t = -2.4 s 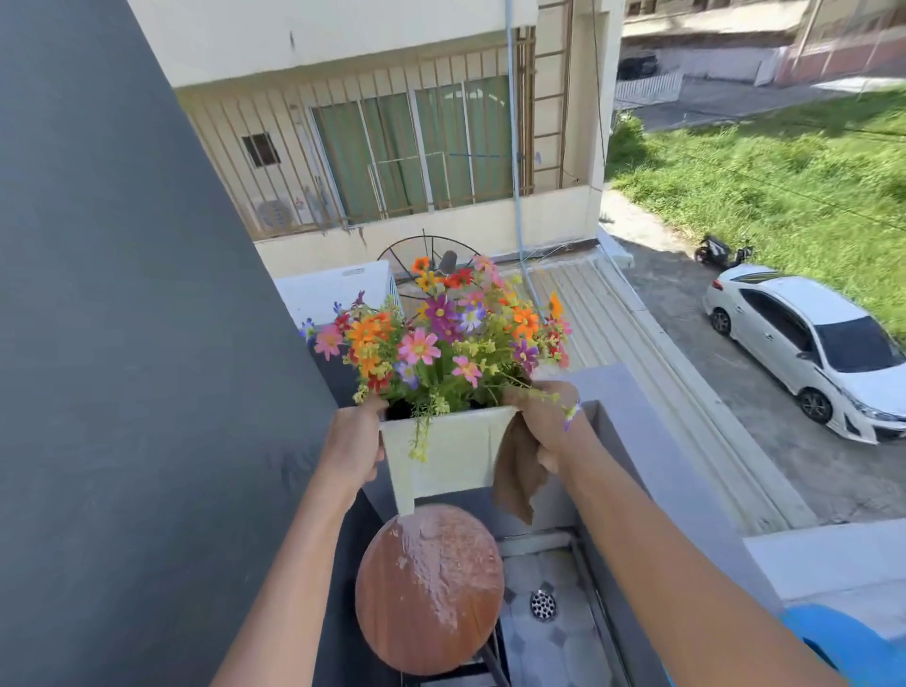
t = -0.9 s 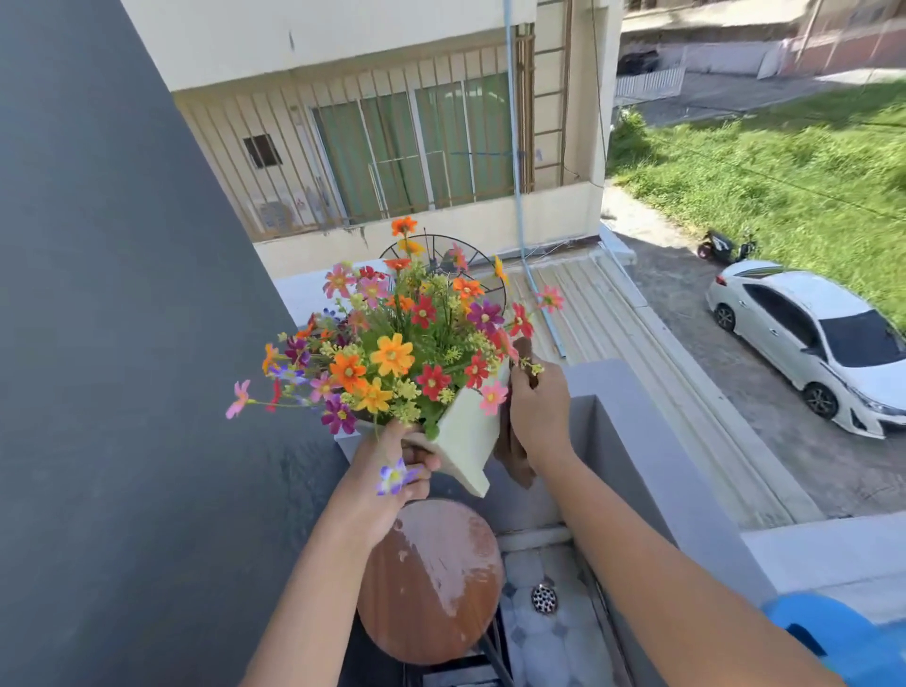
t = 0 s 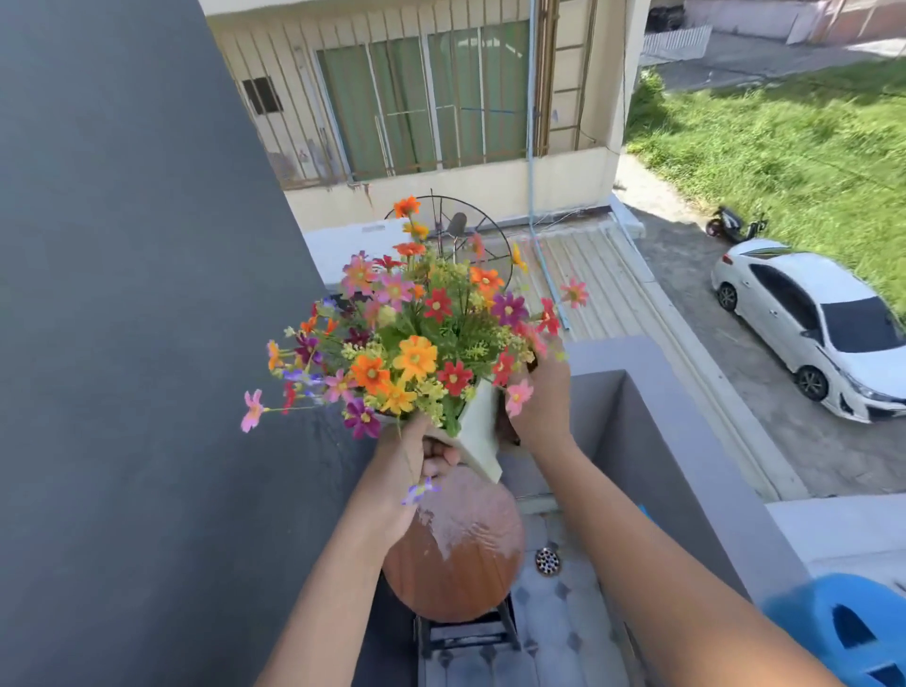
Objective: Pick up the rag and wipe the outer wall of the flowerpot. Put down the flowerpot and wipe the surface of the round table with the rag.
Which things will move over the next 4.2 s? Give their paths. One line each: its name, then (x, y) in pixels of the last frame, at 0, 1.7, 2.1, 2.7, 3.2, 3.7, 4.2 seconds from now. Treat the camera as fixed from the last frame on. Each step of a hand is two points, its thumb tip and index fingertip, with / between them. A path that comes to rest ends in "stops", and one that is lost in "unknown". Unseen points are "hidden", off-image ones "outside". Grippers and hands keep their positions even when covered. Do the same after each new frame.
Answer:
white flowerpot with colorful flowers: (432, 375) (380, 367) (380, 370) (380, 373) (381, 369) (383, 372) (385, 380)
brown rag: (507, 422) (415, 551) (472, 472) (410, 544) (419, 522) (429, 465) (429, 544)
left hand: (432, 422)/(450, 444) (371, 400)/(392, 405) unknown
right hand: (521, 362)/(511, 350) (431, 576)/(416, 553) (485, 487)/(474, 470) (430, 560)/(411, 539) (435, 543)/(420, 523) (436, 480)/(428, 470) (444, 566)/(434, 545)

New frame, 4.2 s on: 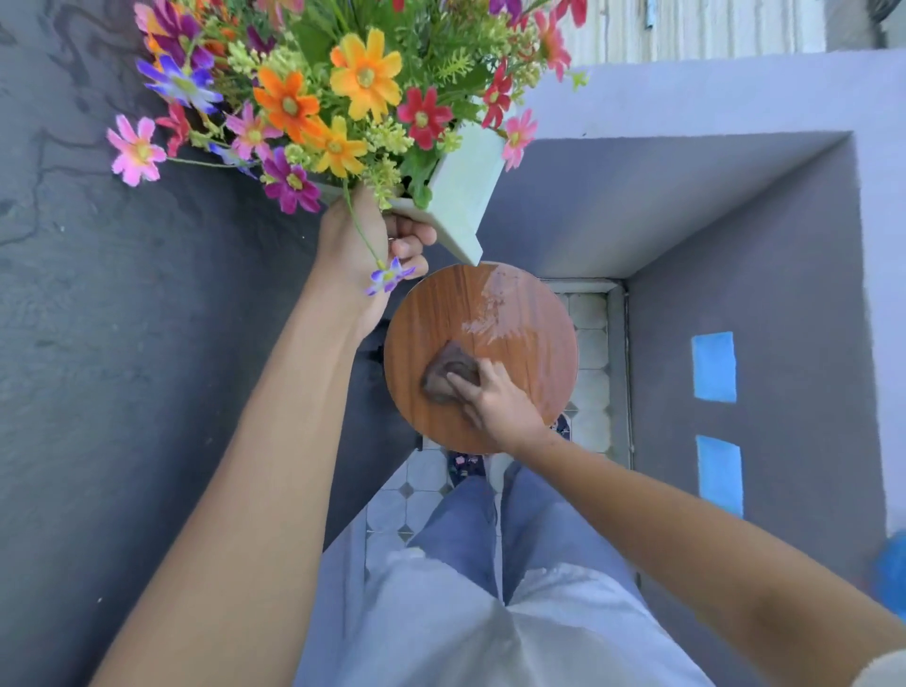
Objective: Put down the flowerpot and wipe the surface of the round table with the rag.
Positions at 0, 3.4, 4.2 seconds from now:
white flowerpot with colorful flowers: (385, 120) (392, 187) (385, 165)
brown rag: (449, 373) (525, 293) (399, 375)
left hand: (382, 203)/(416, 214) (379, 246)/(403, 259) (382, 215)/(409, 234)
right hand: (467, 401)/(455, 374) (526, 306)/(549, 285) (403, 406)/(394, 367)

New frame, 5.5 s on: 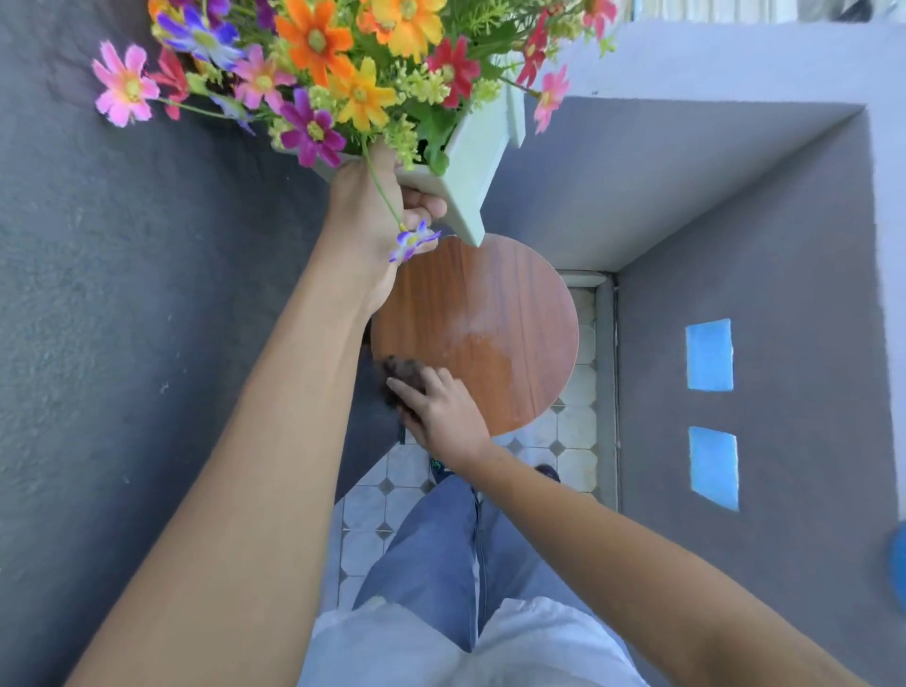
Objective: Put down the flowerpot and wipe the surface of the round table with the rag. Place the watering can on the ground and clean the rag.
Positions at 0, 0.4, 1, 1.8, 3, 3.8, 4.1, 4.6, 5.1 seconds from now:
white flowerpot with colorful flowers: (392, 88) (397, 140) (428, 273) (467, 306) (434, 312) (434, 312) (434, 312) (434, 312) hidden
brown rag: (402, 380) (527, 333) (604, 410) (691, 514) outside outside (807, 462) (632, 442) (601, 413)
blue watering can: (899, 567) (899, 567) (899, 567) (899, 567) (887, 479) (643, 402) (600, 394) (539, 391) (534, 389)
left hand: (390, 164)/(422, 181) (407, 223)/(438, 236) (446, 379)/(472, 377) (531, 421)/(546, 418) outside (866, 454)/(835, 494) (677, 440)/(700, 452) (584, 404)/(579, 419) (560, 403)/(556, 406)
right hand: (407, 410)/(395, 380) (519, 359)/(528, 332) (599, 401)/(616, 385) (699, 520)/(724, 487) outside outside (887, 466)/(808, 450) (656, 440)/(642, 445) (626, 409)/(607, 412)

